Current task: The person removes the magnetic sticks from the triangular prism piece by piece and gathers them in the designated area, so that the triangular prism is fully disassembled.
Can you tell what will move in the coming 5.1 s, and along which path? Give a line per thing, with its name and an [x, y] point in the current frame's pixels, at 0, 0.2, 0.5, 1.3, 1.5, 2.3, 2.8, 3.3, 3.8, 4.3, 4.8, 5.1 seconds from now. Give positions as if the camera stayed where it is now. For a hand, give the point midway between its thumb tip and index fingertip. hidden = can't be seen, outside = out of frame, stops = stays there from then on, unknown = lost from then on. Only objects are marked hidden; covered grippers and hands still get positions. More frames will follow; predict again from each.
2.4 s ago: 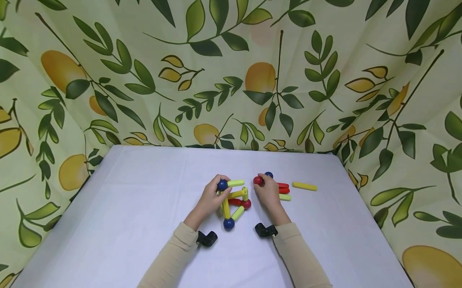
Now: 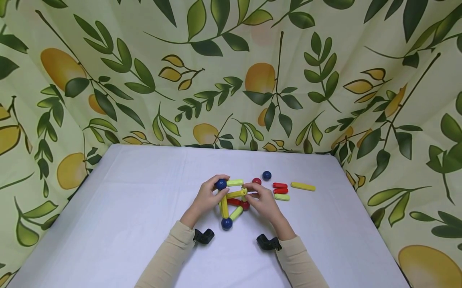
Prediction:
short light green magnetic stick: [244, 194] [245, 195] [246, 195] [267, 194] [277, 199] [283, 202] stops
right hand: [245, 192] [246, 193] [248, 193] [272, 192] [282, 198] [291, 204] [294, 201] [286, 195] [257, 192] [243, 184] stops

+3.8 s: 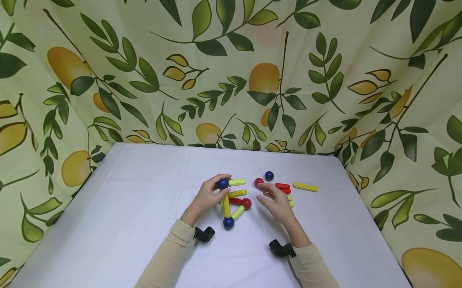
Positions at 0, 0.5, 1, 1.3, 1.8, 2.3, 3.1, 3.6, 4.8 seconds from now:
short light green magnetic stick: [237, 182] [237, 182] [238, 183] [238, 182] [251, 178] [273, 194] [286, 208] stops
right hand: [260, 192] [246, 184] [243, 183] [243, 183] [258, 181] [280, 196] [295, 210] [296, 209] [250, 193]

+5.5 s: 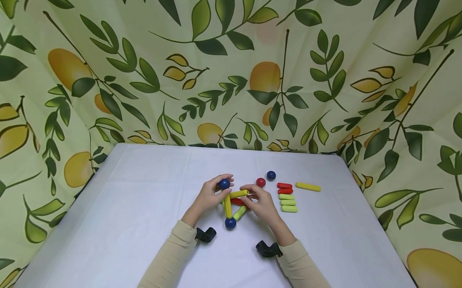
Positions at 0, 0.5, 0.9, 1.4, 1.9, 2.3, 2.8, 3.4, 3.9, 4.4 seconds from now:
long yellow magnetic stick: [239, 194] [240, 194] [241, 194] [252, 187] [281, 183] [309, 184] [310, 191] stops
right hand: [242, 195] [244, 195] [248, 193] [261, 186] [292, 184] [319, 186] [322, 192] [323, 193] stops

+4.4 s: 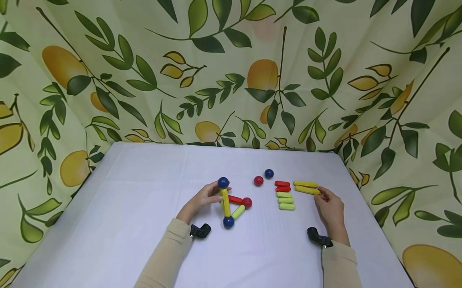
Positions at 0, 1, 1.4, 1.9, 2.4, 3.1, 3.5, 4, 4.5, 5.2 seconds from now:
red magnetic ball: [248, 202] [248, 202] [248, 202] [248, 202] [247, 203] [250, 200] [259, 193] [263, 187] stops
right hand: [322, 193] [295, 183] [255, 196] [247, 204] [245, 206] [248, 201] [258, 194] [263, 187] [264, 187] [259, 183]

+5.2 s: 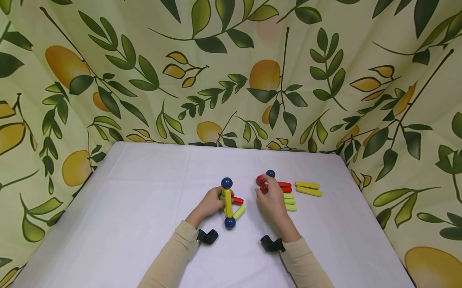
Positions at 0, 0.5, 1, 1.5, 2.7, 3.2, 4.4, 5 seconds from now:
blue magnetic ball: [227, 183] [227, 183] [227, 183] [228, 183] [245, 183] stops
right hand: [261, 183] [233, 185] [226, 184] [227, 184] [245, 183] [245, 183] [228, 188] [231, 190]

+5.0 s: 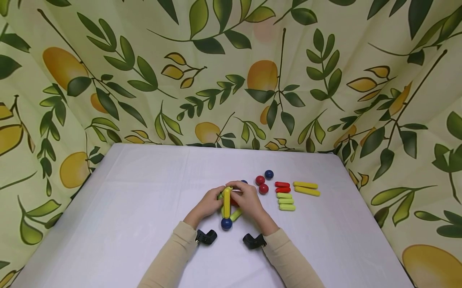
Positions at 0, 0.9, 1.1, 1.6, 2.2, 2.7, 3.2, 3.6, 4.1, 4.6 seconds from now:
short light green magnetic stick: [228, 189] [258, 192] [271, 196] [288, 211] stops
right hand: [229, 190] [263, 192] [277, 196] [295, 212] [297, 215] [299, 213] [269, 206] [238, 195] [226, 193] [232, 197]

